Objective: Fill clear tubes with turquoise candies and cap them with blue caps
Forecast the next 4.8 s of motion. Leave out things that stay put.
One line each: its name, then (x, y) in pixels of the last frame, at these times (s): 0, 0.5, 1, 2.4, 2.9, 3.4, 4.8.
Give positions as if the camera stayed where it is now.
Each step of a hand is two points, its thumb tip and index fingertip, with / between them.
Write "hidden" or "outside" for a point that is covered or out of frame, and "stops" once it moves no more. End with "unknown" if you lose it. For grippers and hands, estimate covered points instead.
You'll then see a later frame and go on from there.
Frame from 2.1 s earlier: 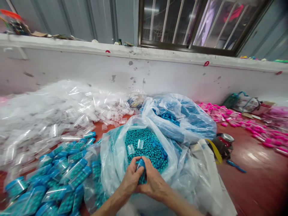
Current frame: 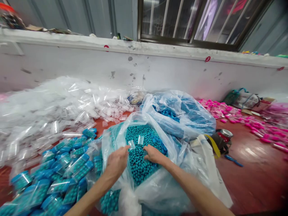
clear plastic tube: hidden hidden (146, 153) (142, 154) (143, 155) (142, 158) hidden
left hand: (126, 152)/(129, 146) (147, 151)/(146, 153) (152, 146)/(150, 146) (146, 149)/(144, 145) (146, 151)/(143, 147) (146, 150)/(145, 149) (140, 139)/(138, 137)
right hand: (146, 158)/(144, 152) (156, 152)/(153, 146) (156, 141)/(153, 141) (150, 150)/(147, 153) (144, 153)/(143, 149) (138, 164)/(139, 148) (150, 159)/(150, 157)

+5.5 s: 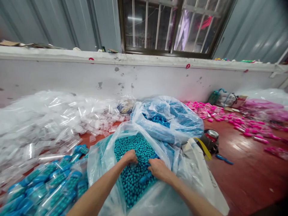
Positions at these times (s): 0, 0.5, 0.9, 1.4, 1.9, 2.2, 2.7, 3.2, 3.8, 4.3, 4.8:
clear plastic tube: (136, 155) (141, 157) (139, 159) (141, 160) (140, 160) (139, 162) (138, 164) (138, 168) (137, 171) (90, 162) hidden
blue tube cap: hidden hidden (149, 154) (150, 156) (145, 153) (142, 154) (140, 159) (140, 161) (136, 163) (95, 159) hidden
left hand: (139, 160)/(137, 160) (146, 152)/(145, 152) (145, 155)/(143, 158) (146, 158)/(143, 159) (144, 155)/(144, 156) (141, 154)/(141, 152) (142, 159)/(140, 153) (142, 163)/(140, 158) (139, 162)/(139, 160) (97, 162)/(98, 155) (91, 163)/(98, 154)
right hand: (150, 167)/(150, 167) (151, 163)/(149, 168) (152, 155)/(147, 154) (153, 157)/(151, 158) (149, 153)/(146, 155) (146, 153)/(141, 155) (144, 159)/(143, 166) (142, 156)/(142, 153) (133, 177)/(133, 161) (141, 173)/(138, 160) (147, 167)/(143, 164)

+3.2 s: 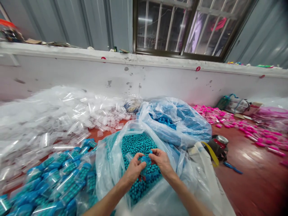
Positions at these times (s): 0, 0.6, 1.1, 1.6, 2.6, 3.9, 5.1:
clear plastic tube: (144, 166) (143, 168) (100, 155) hidden hidden hidden hidden
clear plastic tube: (129, 157) (129, 157) (129, 157) (129, 157) (150, 172) (143, 164) (143, 170)
blue tube cap: (145, 160) (142, 161) (104, 153) hidden hidden hidden hidden
blue tube cap: hidden hidden (148, 177) (148, 177) (156, 167) (151, 162) (145, 164)
left hand: (148, 161)/(145, 157) (145, 160)/(145, 158) (106, 156)/(106, 149) (100, 156)/(106, 149) (156, 166)/(154, 168) (148, 159)/(146, 158) (146, 163)/(144, 158)
right hand: (148, 154)/(148, 152) (138, 174)/(140, 158) (146, 171)/(144, 158) (152, 166)/(148, 163) (160, 163)/(154, 161) (154, 163)/(154, 162) (149, 162)/(151, 165)

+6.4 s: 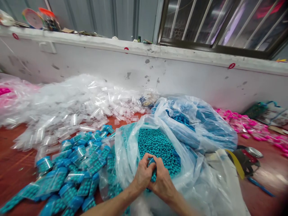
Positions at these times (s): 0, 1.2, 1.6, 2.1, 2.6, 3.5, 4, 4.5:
pile of filled blue-capped tubes: (74, 171) (71, 175) (71, 172) (71, 172) (68, 173) (69, 173) (62, 184) (56, 189)
small yellow and white tube: hidden hidden hidden hidden (26, 184) (32, 185) (35, 186) (37, 185)
left hand: (156, 162)/(155, 161) (36, 180)/(41, 171) (30, 174)/(32, 166) (54, 174)/(56, 167) (7, 203)/(14, 193) (61, 161)/(64, 152) (39, 198)/(40, 189) outside
right hand: (147, 178)/(152, 157) (90, 166)/(84, 156) (69, 151)/(71, 137) (55, 165)/(57, 158) (32, 174)/(27, 171) (67, 150)/(67, 146) (45, 182)/(44, 175) (25, 174)/(15, 176)

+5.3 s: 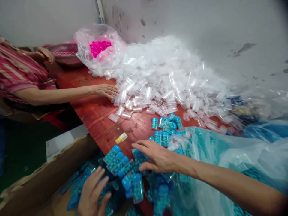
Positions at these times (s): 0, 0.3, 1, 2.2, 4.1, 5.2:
pile of filled blue-capped tubes: (142, 168) (141, 167) (129, 152) (137, 152) (136, 150) (160, 134)
left hand: (106, 191)/(108, 177) outside (98, 188)/(103, 178) unknown
right hand: (139, 167)/(132, 145) outside/(155, 204) (110, 185)/(102, 179) (160, 181)/(152, 170) (149, 186)/(135, 159) (151, 131)/(149, 124)

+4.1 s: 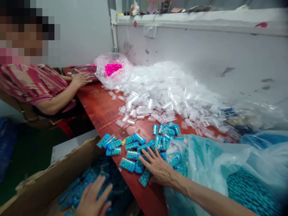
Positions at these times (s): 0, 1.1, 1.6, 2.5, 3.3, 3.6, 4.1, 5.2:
pile of filled blue-capped tubes: (140, 151) (160, 136) (154, 143) (145, 153) (131, 175) (131, 166) (110, 168) hidden
clear plastic tube: hidden hidden hidden (154, 122) (154, 122) (151, 123) (151, 130) outside
left hand: (106, 184)/(111, 169) (120, 140)/(120, 133) (142, 136)/(142, 130) (147, 140)/(148, 135) (111, 167)/(114, 161) (153, 191)/(157, 172) (132, 183)/(134, 175) outside/(232, 214)
right hand: (150, 186)/(138, 158) (152, 133)/(151, 127) (159, 136)/(156, 132) (152, 140)/(150, 132) (115, 158)/(111, 156) (154, 127)/(150, 121) (155, 132)/(153, 131) outside

